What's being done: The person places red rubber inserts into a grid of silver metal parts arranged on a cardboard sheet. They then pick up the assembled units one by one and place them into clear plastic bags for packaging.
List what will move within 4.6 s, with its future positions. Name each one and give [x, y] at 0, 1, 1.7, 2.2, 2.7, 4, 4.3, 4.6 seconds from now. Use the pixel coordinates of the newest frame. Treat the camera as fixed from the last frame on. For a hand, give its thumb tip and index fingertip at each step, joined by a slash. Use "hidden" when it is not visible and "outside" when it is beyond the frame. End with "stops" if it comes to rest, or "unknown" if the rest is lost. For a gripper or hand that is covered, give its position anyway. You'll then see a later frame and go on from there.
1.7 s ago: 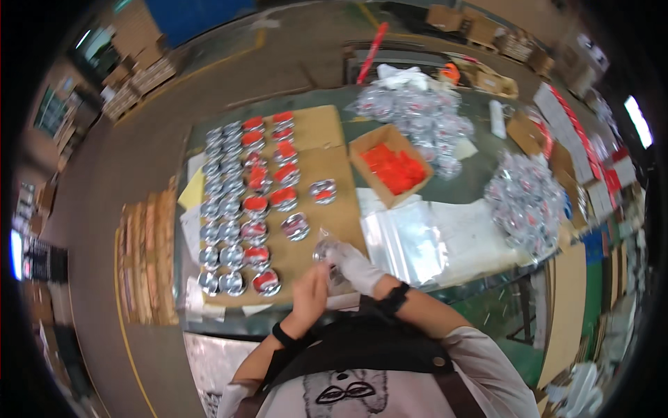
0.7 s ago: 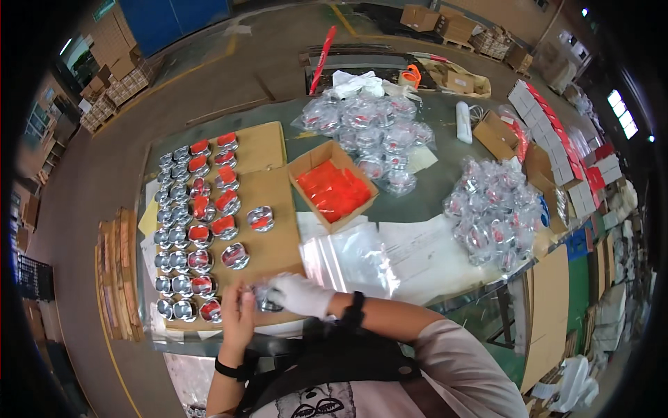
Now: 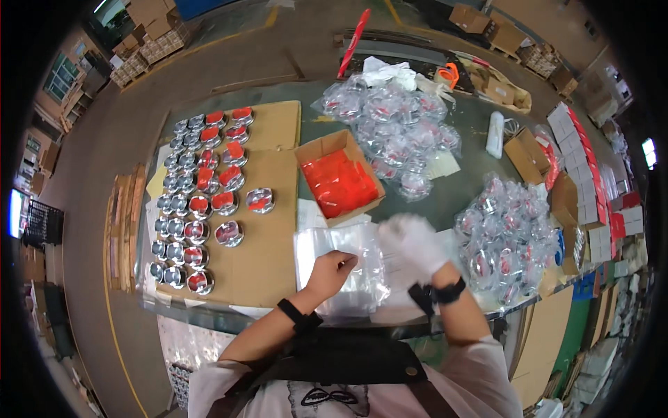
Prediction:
silver piston with red insert: [229, 232] [253, 228] [238, 268] [259, 262] [343, 160] hidden hidden hidden
clear plastic bag: [353, 266] [267, 262] [237, 270] [259, 261] [342, 160] hidden hidden hidden
silver piston with red insert: [199, 281] [199, 281] [199, 281] [199, 281] [199, 281] [208, 277] [240, 267] [233, 284]
clear plastic bag: hidden hidden hidden hidden hidden [136, 331] [241, 269] [276, 275]
left hand: [353, 261]/[354, 258] [266, 274]/[268, 270] [217, 258]/[231, 259] [262, 285]/[255, 270] [273, 264]/[277, 259] [135, 340]/[138, 335] [230, 276]/[231, 276] [262, 258]/[273, 256]
right hand: [385, 231]/[387, 221] [251, 244]/[260, 236] [237, 286]/[247, 271] [267, 279]/[266, 266] [346, 175]/[351, 160] [218, 276]/[221, 274] [252, 262]/[253, 259] [250, 283]/[248, 275]

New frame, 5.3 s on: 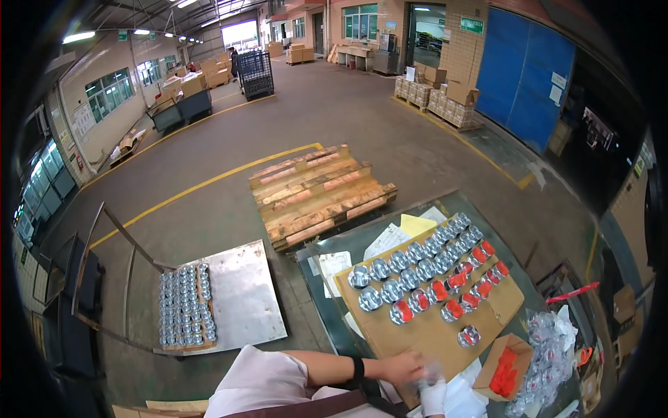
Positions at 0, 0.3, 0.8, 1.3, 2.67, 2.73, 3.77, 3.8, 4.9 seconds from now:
silver piston with red insert: [429, 373] [421, 364] [412, 374] [572, 366] hidden hidden hidden hidden hidden
clear plastic bag: [429, 373] [421, 363] [413, 374] [571, 366] hidden hidden hidden hidden hidden
silver piston with red insert: [469, 336] [469, 336] [469, 336] [469, 336] [471, 339] [464, 340] [423, 357] [423, 357] [581, 348]
clear plastic bag: hidden hidden hidden [448, 414] [447, 334] [445, 336] [423, 357] [423, 357] [584, 342]
left hand: [424, 373]/[431, 366] [403, 372]/[404, 368] [411, 341]/[412, 342] [451, 417]/[446, 408] [417, 364]/[421, 355] [418, 369]/[424, 359] [408, 364]/[407, 360] [409, 364]/[408, 360] [448, 416]/[444, 410]
right hand: [422, 377]/[434, 368] [416, 380]/[416, 364] [415, 381]/[411, 378] [565, 364]/[564, 365] [473, 334]/[465, 336] [469, 339]/[464, 339] [418, 356]/[421, 349] [416, 358]/[419, 350] [580, 350]/[583, 349]

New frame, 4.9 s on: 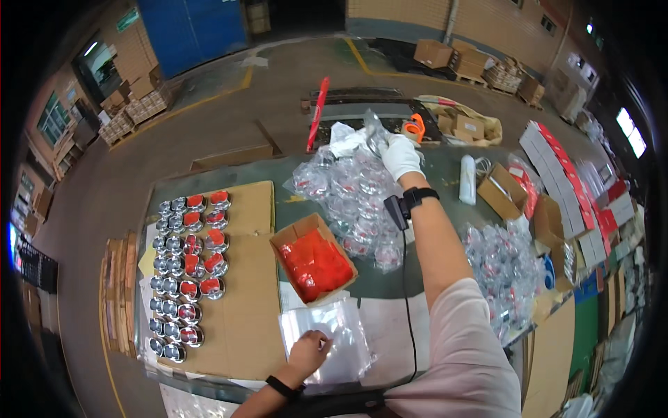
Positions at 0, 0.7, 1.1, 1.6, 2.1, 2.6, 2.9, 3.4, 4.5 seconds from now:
silver piston with red insert: [191, 335] [191, 335] [191, 335] [224, 326] [234, 344] [239, 342] [231, 345] [224, 356] hidden
clear plastic bag: [339, 340] [285, 328] [189, 361] [207, 331] [234, 344] [239, 342] [231, 344] [224, 356] hidden
left hand: [331, 343]/[323, 342] [290, 350]/[282, 343] [180, 375]/[184, 373] [211, 348]/[211, 343] [242, 355]/[244, 346] [231, 351]/[233, 344] [240, 354]/[240, 349] [201, 349]/[210, 345] [324, 343]/[320, 345]
right hand: [380, 143]/[386, 137] [299, 340]/[307, 337] [194, 348]/[205, 349] [222, 332]/[224, 329] [238, 350]/[236, 347] [246, 350]/[248, 335] [237, 363]/[231, 347] [231, 357]/[237, 354] [381, 256]/[384, 256]

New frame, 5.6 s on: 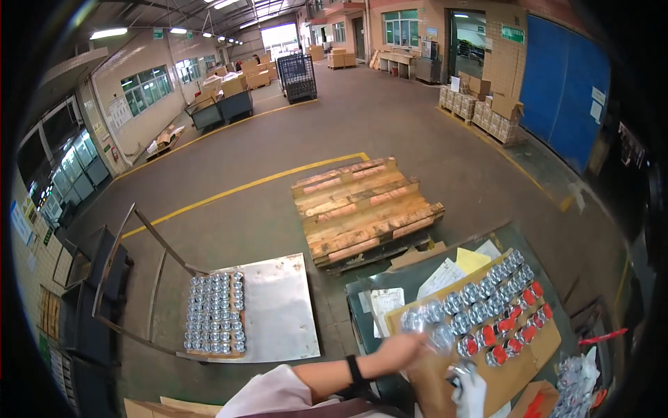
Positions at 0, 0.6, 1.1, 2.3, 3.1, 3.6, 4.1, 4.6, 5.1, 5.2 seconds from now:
plain silver piston: [462, 371] [454, 380] [450, 378] [462, 397] [425, 398] [415, 391] [420, 349] stops
clear plastic bag: [430, 334] [454, 380] [450, 379] [447, 406] [455, 373] [444, 355] [404, 318] [442, 395] [457, 402] [466, 400]
silver piston with red insert: [468, 346] [468, 346] [468, 346] [468, 346] [468, 346] [468, 346] [467, 343] [496, 384] [452, 408] [465, 402]
left hand: [427, 347]/[423, 343] [446, 395]/[454, 389] [436, 385]/[440, 381] [421, 394]/[429, 387] [433, 351]/[436, 354] [424, 351]/[435, 331] [398, 298]/[399, 290] [455, 385]/[455, 382] [461, 415]/[456, 413] [464, 407]/[459, 408]
right hand: [457, 372]/[456, 369] [437, 392]/[443, 383] [446, 390]/[448, 388] [457, 399]/[457, 396] [423, 405]/[423, 403] [411, 393]/[413, 392] [452, 348]/[454, 350] [491, 395]/[494, 392] [444, 407]/[445, 405] [460, 402]/[455, 400]

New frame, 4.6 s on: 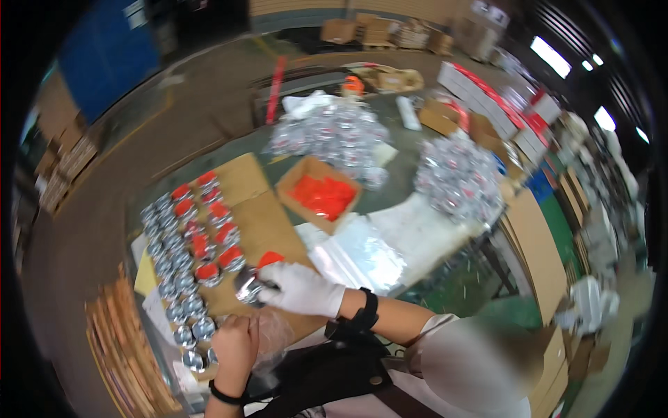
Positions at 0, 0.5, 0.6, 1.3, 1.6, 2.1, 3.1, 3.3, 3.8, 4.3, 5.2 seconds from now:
clear plastic bag: [268, 336] [283, 307] [281, 298] [278, 297] [277, 305] [371, 203] hidden hidden hidden hidden hidden
silver piston with red insert: [249, 284] [296, 307] [285, 300] [281, 297] [282, 304] [377, 196] hidden hidden hidden hidden hidden
silver piston with red insert: [232, 258] [232, 258] [232, 258] [232, 258] [232, 258] [232, 258] [232, 258] [232, 258] [255, 279] [279, 300] [261, 305]
clear plastic bag: hidden hidden hidden hidden hidden hidden [344, 254] [275, 307] [231, 291] [278, 305] [259, 306]
left hand: [255, 322]/[252, 323] [297, 306]/[298, 305] [286, 307]/[290, 307] [291, 323]/[288, 316] [307, 327]/[295, 320] [288, 306]/[283, 301] [337, 266]/[330, 262] [276, 319]/[272, 309] [254, 278]/[249, 277] [297, 294]/[296, 288] [262, 321]/[251, 314]
right hand: [262, 292]/[263, 282] [291, 318]/[290, 314] [284, 303]/[283, 305] [301, 312]/[289, 305] [296, 302]/[297, 299] [379, 215]/[374, 210] [343, 266]/[345, 267] [272, 282]/[279, 285] [236, 256]/[236, 251] [284, 303]/[276, 296] [272, 303]/[272, 303]

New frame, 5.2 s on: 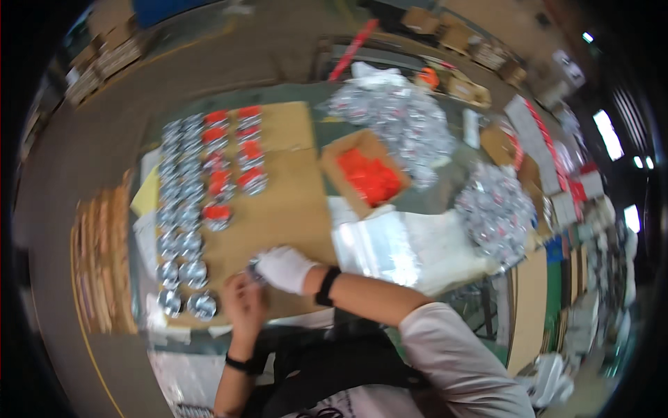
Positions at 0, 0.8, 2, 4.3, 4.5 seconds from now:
silver piston with red insert: [259, 269] [452, 148] hidden hidden hidden
clear plastic bag: [257, 270] [452, 147] hidden hidden hidden
silver piston with red insert: [217, 215] [217, 215] [239, 219] [265, 247] [265, 243]
clear plastic bag: hidden [380, 262] [231, 269] [265, 251] [262, 247]
left hand: [255, 287]/[245, 276] [378, 254]/[367, 257] [238, 265]/[243, 265] [280, 261]/[273, 251] [268, 259]/[260, 246]
right hand: [271, 270]/[271, 269] [448, 153]/[447, 152] [246, 230]/[248, 222] [276, 248]/[276, 243] [272, 249]/[277, 244]

